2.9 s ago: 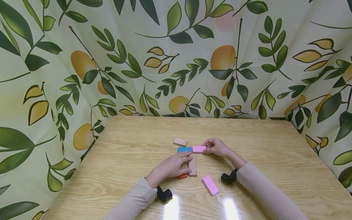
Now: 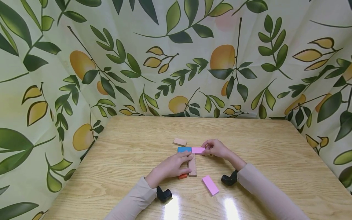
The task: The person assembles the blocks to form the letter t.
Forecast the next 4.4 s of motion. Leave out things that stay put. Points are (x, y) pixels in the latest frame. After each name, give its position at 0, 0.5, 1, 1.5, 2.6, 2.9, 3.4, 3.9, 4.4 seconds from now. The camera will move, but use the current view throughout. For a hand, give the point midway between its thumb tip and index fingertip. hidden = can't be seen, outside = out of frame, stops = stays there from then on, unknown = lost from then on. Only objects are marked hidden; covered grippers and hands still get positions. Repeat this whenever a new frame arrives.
right hand: (204, 152) (204, 149) (204, 147) (202, 144) (195, 142) (193, 142) (190, 142) (188, 143) (187, 144)

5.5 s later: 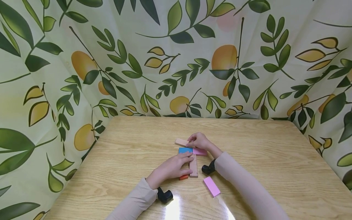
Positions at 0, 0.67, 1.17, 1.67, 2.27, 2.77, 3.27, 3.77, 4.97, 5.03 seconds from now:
short plain wooden block: (182, 143) (183, 143) (185, 143) (186, 142) stops
right hand: (189, 145) (190, 145) (192, 145) (193, 145) (196, 145) (196, 144) (193, 141) (191, 140) stops

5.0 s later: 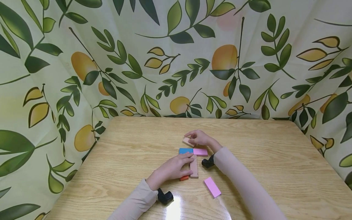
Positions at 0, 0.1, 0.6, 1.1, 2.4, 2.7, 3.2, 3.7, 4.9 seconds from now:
right hand: (188, 140) (188, 140) (189, 140) (191, 140) (194, 139) stops

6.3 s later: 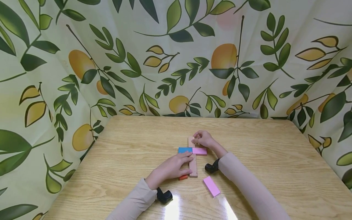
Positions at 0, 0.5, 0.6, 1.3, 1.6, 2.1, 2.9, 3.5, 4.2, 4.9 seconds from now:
right hand: (195, 140) (195, 140) (195, 140) (195, 140) (195, 139) (197, 142) (196, 148) (196, 155) (195, 165) (193, 171)

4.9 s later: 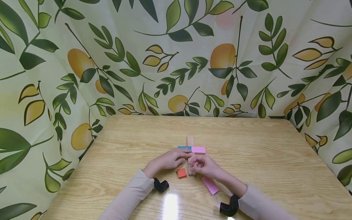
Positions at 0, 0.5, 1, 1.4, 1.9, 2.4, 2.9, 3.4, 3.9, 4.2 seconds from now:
red square block: (181, 174) (181, 174) (181, 174) (182, 173) (182, 173) (182, 174) (183, 176) (184, 177) (185, 178) (185, 180)
right hand: (192, 169) (189, 174) (186, 174) (186, 174) (186, 174) (186, 175) (187, 177) (188, 178) stops

